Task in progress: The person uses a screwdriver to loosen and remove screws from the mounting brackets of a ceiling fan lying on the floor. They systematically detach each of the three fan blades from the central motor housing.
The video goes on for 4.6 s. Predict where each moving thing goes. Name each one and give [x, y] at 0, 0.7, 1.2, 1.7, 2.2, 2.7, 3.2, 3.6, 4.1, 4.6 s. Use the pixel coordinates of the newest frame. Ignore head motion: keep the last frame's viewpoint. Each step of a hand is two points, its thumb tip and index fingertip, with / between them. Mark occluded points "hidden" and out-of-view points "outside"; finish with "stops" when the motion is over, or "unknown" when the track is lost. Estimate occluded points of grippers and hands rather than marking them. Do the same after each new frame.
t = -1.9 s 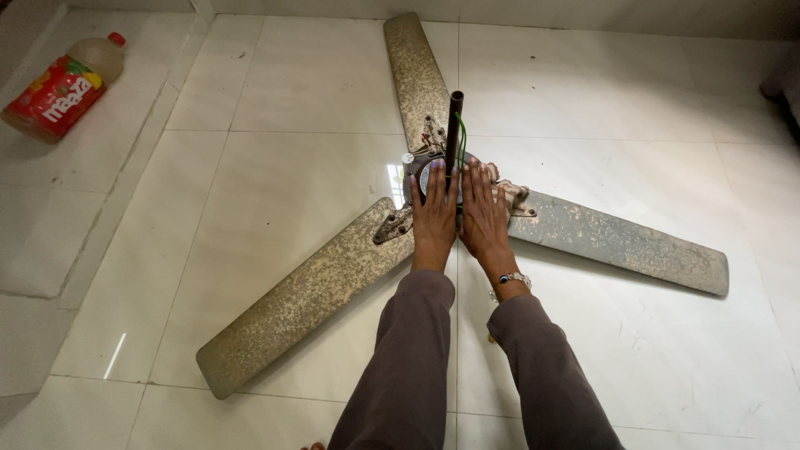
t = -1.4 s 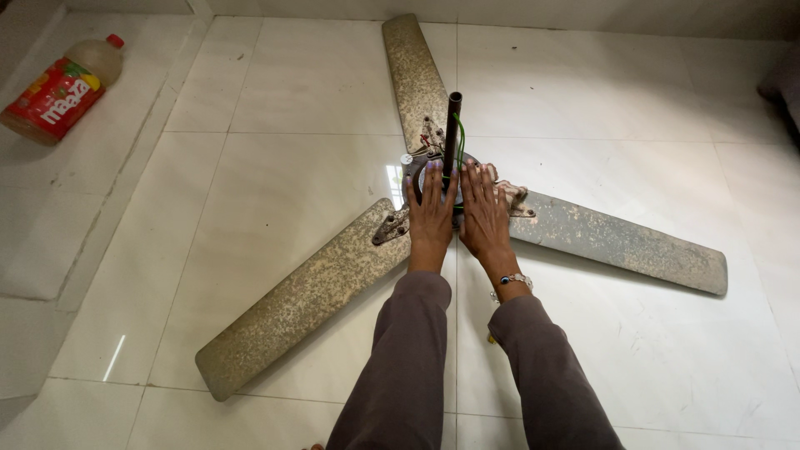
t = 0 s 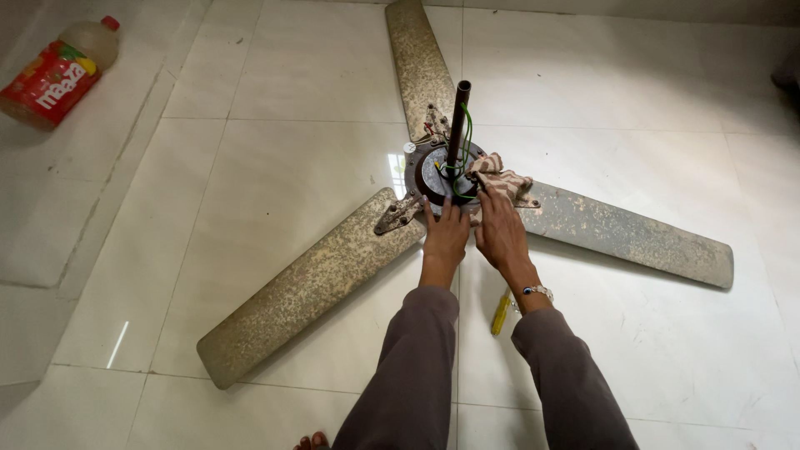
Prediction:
yellow-handled screwdriver: [501, 311] [501, 311] [491, 254] [483, 241] [457, 241] [474, 231] [455, 235] [456, 244] [460, 243] [437, 233]
left hand: [454, 239]/[461, 217] [481, 284]/[484, 242] [469, 272]/[472, 250] [414, 260]/[433, 224] [436, 264]/[437, 226] [405, 265]/[414, 223] [411, 254]/[417, 218] [404, 269]/[409, 227] [406, 267]/[409, 229] [380, 278]/[388, 238]
right hand: [483, 226]/[485, 194] [496, 280]/[523, 272] [477, 258]/[474, 249] [483, 254]/[479, 248] [462, 256]/[462, 241] [476, 231]/[478, 227] [463, 222]/[459, 214] [468, 226]/[463, 217] [469, 225]/[465, 217] [456, 211]/[449, 204]

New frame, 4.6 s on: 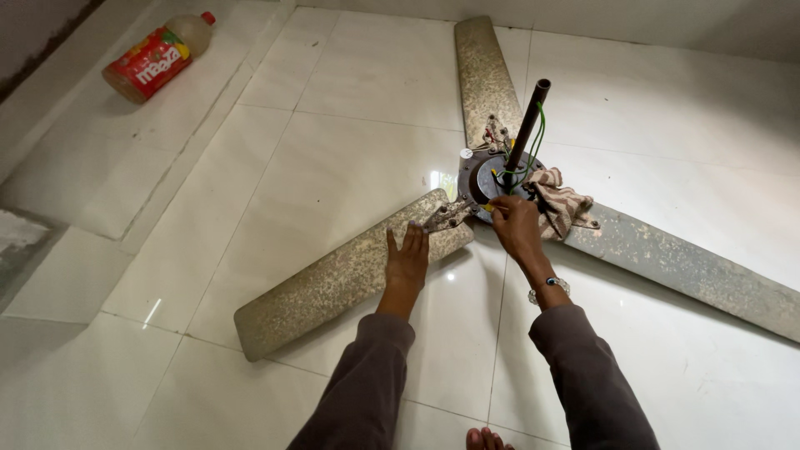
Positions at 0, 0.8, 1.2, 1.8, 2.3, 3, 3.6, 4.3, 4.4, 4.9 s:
yellow-handled screwdriver: [489, 207] [494, 214] [498, 219] [486, 202] [484, 190] [502, 192] [497, 186] [496, 187] [493, 185] [488, 189]
left hand: [414, 268]/[426, 229] [423, 264]/[442, 222] [447, 236]/[460, 204] [435, 239]/[461, 211] [448, 260]/[454, 215] [435, 243]/[457, 208] [435, 242]/[458, 204] [431, 235]/[462, 198] [432, 239]/[460, 200] [432, 243]/[460, 207]
right hand: [498, 207]/[491, 200] [508, 217]/[492, 208] [510, 225]/[495, 216] [507, 209]/[485, 205] [499, 201]/[484, 196] [522, 205]/[506, 194] [509, 191]/[501, 186] [504, 190]/[506, 195] [503, 190]/[500, 189] [502, 192]/[497, 196]

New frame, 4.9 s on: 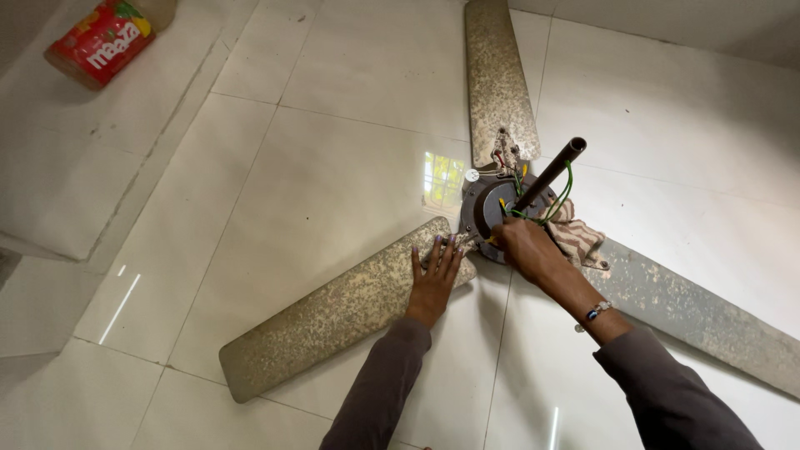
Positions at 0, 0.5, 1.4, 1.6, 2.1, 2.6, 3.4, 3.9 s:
left hand: [428, 283]/[459, 248] [432, 287]/[460, 248] [436, 287]/[463, 247] [433, 291]/[460, 250] [450, 298]/[461, 247] [459, 287]/[458, 245] [434, 294]/[458, 244] [433, 295]/[458, 245]
right hand: [506, 243]/[500, 245] [513, 242]/[501, 242] [506, 254]/[502, 240] [505, 249]/[499, 242] [503, 241]/[497, 236] [506, 241]/[499, 233] [509, 241]/[508, 251] [513, 235]/[509, 230]

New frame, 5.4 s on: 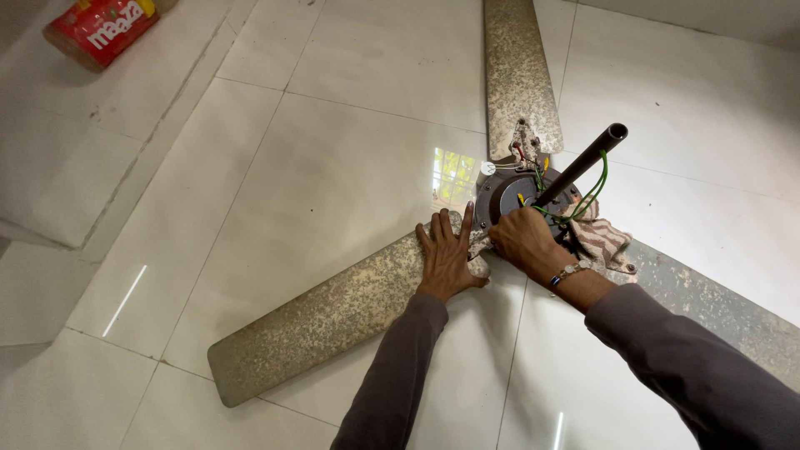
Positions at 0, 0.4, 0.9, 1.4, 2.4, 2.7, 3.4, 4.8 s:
yellow-handled screwdriver: [491, 235] [496, 243] [510, 239] [507, 238] [490, 234] [490, 234] [504, 239] [497, 234]
right hand: [502, 238]/[518, 247] [491, 243]/[508, 251] [517, 240]/[523, 243] [512, 241]/[523, 233] [498, 232]/[502, 227] [503, 236]/[516, 240] [509, 243]/[522, 246] [502, 235]/[513, 232]

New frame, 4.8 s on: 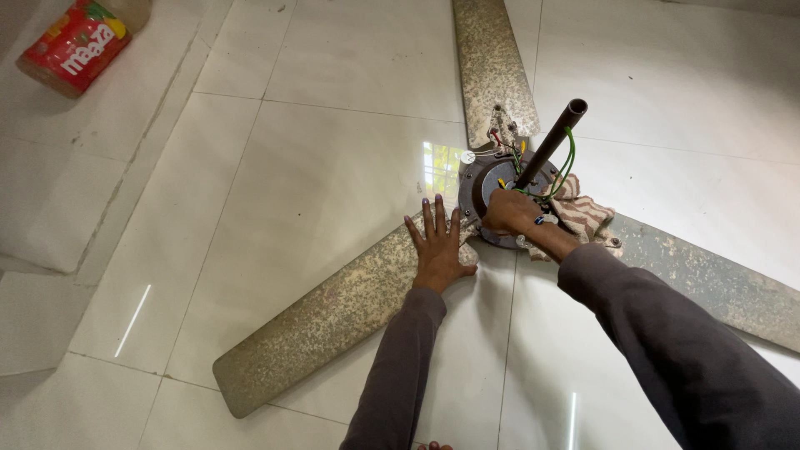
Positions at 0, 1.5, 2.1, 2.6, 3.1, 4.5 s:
yellow-handled screwdriver: [484, 222] [482, 233] [480, 229] [478, 226] [473, 231] [502, 236]
right hand: [488, 223]/[500, 219] [492, 237]/[498, 235] [477, 232]/[483, 229] [487, 240]/[494, 234] [479, 233]/[487, 236] [510, 242]/[521, 242]

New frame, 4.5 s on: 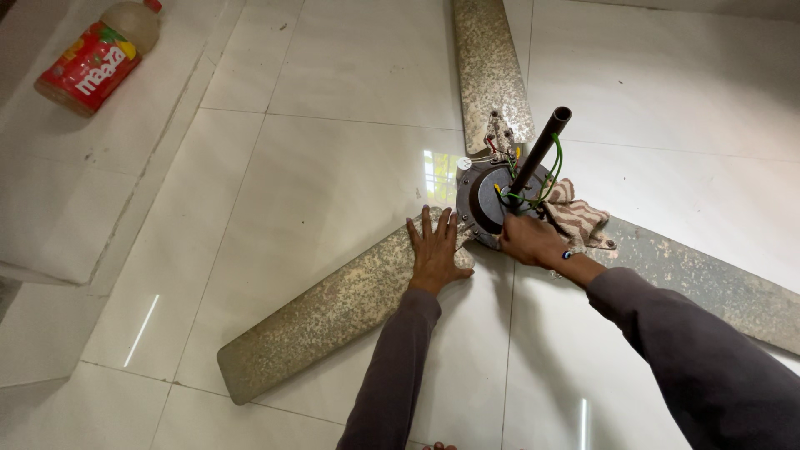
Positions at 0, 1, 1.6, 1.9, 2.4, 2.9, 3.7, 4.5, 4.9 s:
yellow-handled screwdriver: [498, 236] [490, 226] [479, 223] [486, 221] stops
right hand: [506, 242]/[517, 241] [495, 224]/[499, 222] [488, 233]/[495, 233] [494, 224]/[497, 224] [501, 213]/[517, 232] [500, 218]/[515, 231] [507, 215]/[507, 222] [497, 217]/[512, 227] [494, 219]/[496, 219]

